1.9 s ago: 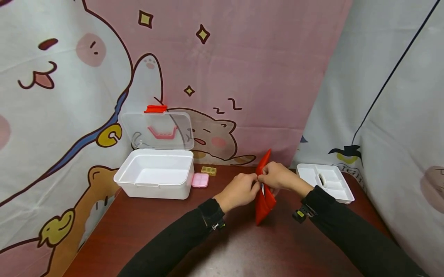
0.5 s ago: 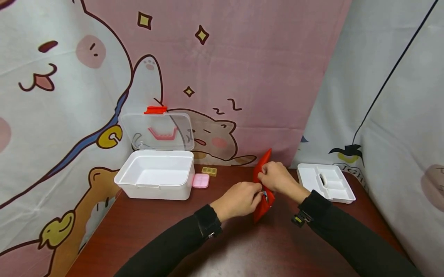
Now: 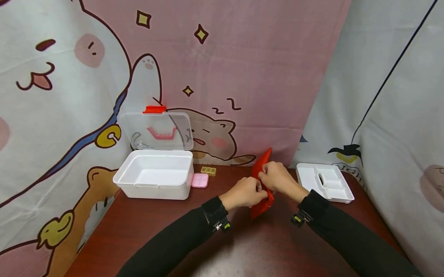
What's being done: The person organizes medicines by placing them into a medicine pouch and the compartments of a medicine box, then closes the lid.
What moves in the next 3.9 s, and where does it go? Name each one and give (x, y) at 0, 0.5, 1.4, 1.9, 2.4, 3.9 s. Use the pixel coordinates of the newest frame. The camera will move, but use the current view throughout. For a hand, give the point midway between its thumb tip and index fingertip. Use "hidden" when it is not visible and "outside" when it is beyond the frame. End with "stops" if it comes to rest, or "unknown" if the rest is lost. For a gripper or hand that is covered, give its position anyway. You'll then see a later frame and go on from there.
red medicine pouch: (262, 188) (265, 181) (257, 187) (255, 190) (254, 189) (161, 160)
left hand: (264, 197) (269, 202) (243, 163) (240, 173) (234, 178) (136, 152)
right hand: (268, 177) (271, 173) (263, 179) (272, 189) (283, 182) (190, 161)

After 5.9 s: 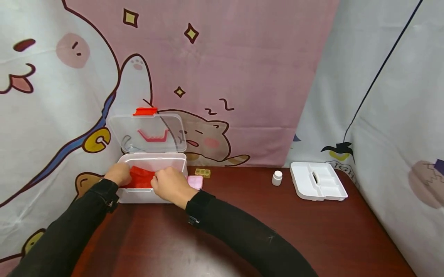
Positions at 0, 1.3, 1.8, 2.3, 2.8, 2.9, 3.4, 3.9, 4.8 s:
red medicine pouch: (142, 178) (151, 181) stops
white compartment tray: (318, 181) (318, 181) (318, 181) (318, 181) (318, 181) (318, 181) (317, 182) (321, 181) (277, 168)
right hand: (159, 183) (248, 185) (260, 190) (273, 191) (327, 183) (338, 183) (348, 194) unknown

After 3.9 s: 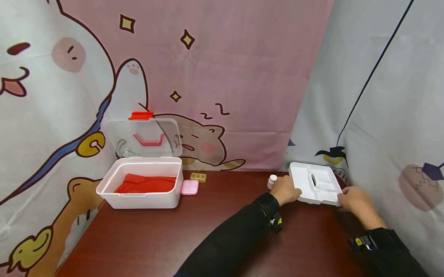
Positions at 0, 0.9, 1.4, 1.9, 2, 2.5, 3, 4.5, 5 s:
white compartment tray: (316, 184) (272, 171) (236, 191) (236, 201) stops
small white medicine bottle: (272, 182) (272, 182) (272, 182) (272, 182) (272, 182) (272, 182) (272, 183) (261, 176) (250, 179)
left hand: (298, 191) (251, 184) (218, 203) (216, 216) (215, 215) (221, 202) (224, 210) stops

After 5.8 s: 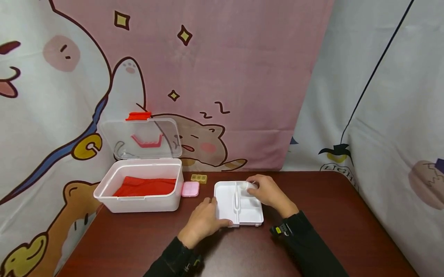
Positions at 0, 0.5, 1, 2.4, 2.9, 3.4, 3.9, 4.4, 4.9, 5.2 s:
left hand: (226, 213) (225, 213) (226, 213) (226, 213) (226, 213) (226, 214) (223, 199) (211, 171) (205, 179) (208, 176)
right hand: (249, 187) (248, 188) (247, 189) (255, 186) (260, 192) (260, 197) stops

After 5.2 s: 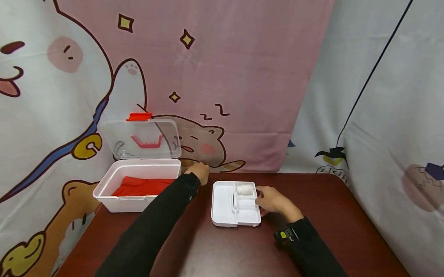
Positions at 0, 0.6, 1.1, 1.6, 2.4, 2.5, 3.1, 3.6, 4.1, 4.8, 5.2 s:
yellow pill blister pack: (206, 179) (215, 174) (222, 170) (240, 185) (253, 212) (253, 212) (254, 214) (249, 214) stops
left hand: (206, 177) (208, 173) (221, 172) (241, 189) (252, 215) (252, 215) (254, 215) (254, 209) (235, 182) (201, 187) (193, 194)

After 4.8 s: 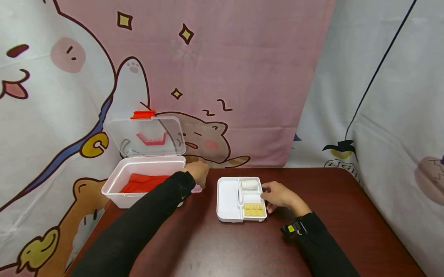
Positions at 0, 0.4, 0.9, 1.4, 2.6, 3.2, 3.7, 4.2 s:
small pink pill case: (196, 189) (201, 184) (207, 179) (212, 175) (233, 194) (232, 195) (231, 197) (227, 196)
left hand: (206, 183) (198, 191) (203, 186) (211, 179) (233, 199) (232, 200) (232, 200) (223, 182)

